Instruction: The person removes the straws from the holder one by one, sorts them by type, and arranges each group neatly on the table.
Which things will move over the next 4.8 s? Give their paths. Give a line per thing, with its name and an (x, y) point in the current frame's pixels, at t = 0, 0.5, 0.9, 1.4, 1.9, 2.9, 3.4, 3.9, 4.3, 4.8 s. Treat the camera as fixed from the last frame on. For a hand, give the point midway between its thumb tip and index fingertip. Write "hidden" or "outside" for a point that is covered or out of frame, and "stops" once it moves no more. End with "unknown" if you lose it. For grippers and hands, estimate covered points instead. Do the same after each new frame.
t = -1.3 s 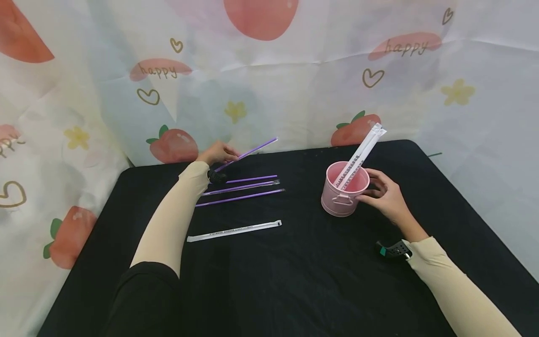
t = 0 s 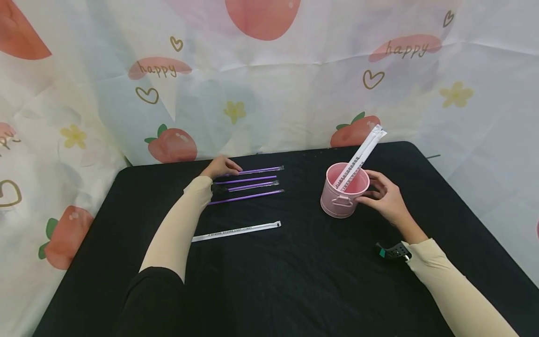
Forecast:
left hand: (250, 172) (246, 174) (243, 174) (240, 172) (240, 162) (268, 142) (290, 134) (322, 138) (345, 147) (355, 150)

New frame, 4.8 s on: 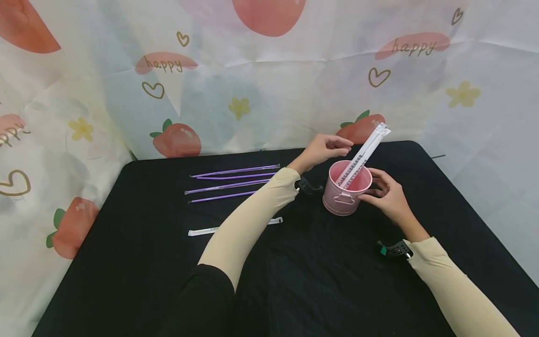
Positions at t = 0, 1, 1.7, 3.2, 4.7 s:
white paper-wrapped straw: (360, 154) (360, 155) (360, 155) (353, 140) (326, 121)
left hand: (359, 149) (365, 158) (365, 159) (364, 145) (339, 122)

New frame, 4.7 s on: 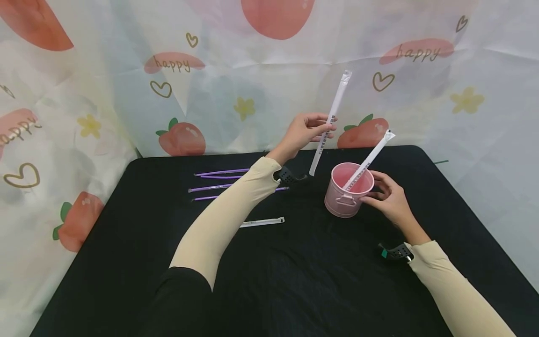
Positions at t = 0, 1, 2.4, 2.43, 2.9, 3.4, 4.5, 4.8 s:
white paper-wrapped straw: (330, 123) (285, 170) (240, 208) (240, 209) (240, 214) (241, 217) stops
left hand: (343, 125) (298, 170) (254, 209) (254, 210) (254, 215) stops

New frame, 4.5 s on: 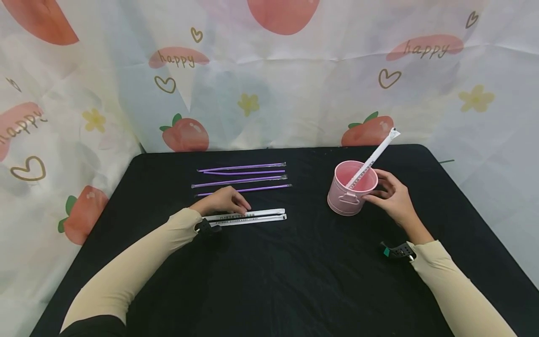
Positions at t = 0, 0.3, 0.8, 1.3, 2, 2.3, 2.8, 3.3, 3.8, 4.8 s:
left hand: (257, 212) (258, 214) (258, 212) (267, 199) (296, 168) (316, 161) (346, 152) (368, 153) (376, 155) (374, 164)

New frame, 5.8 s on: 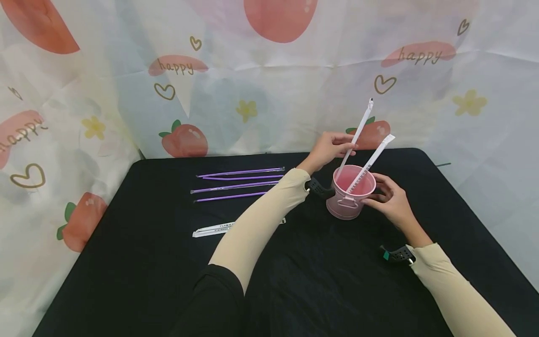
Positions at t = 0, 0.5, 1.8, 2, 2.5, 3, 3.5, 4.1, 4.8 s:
white paper-wrapped straw: (355, 140) (351, 122) (291, 178) (283, 191) (264, 208) (254, 215) (244, 221) (236, 220) (236, 219)
left hand: (365, 143) (363, 121) (307, 178) (299, 190) (282, 207) (271, 214) (262, 220) (259, 222) (265, 210)

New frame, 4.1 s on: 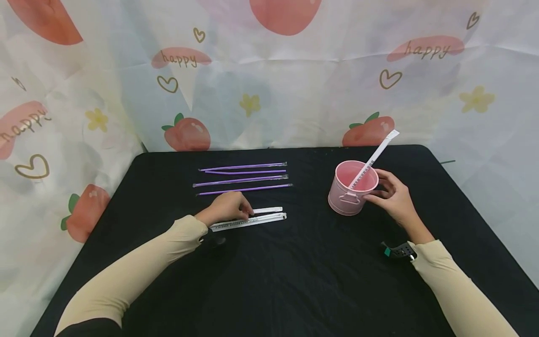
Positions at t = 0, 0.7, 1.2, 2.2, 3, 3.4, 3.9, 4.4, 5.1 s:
left hand: (261, 217) (267, 205) (288, 185) (350, 151) (381, 154) (384, 160) (386, 168) (383, 166) (381, 152)

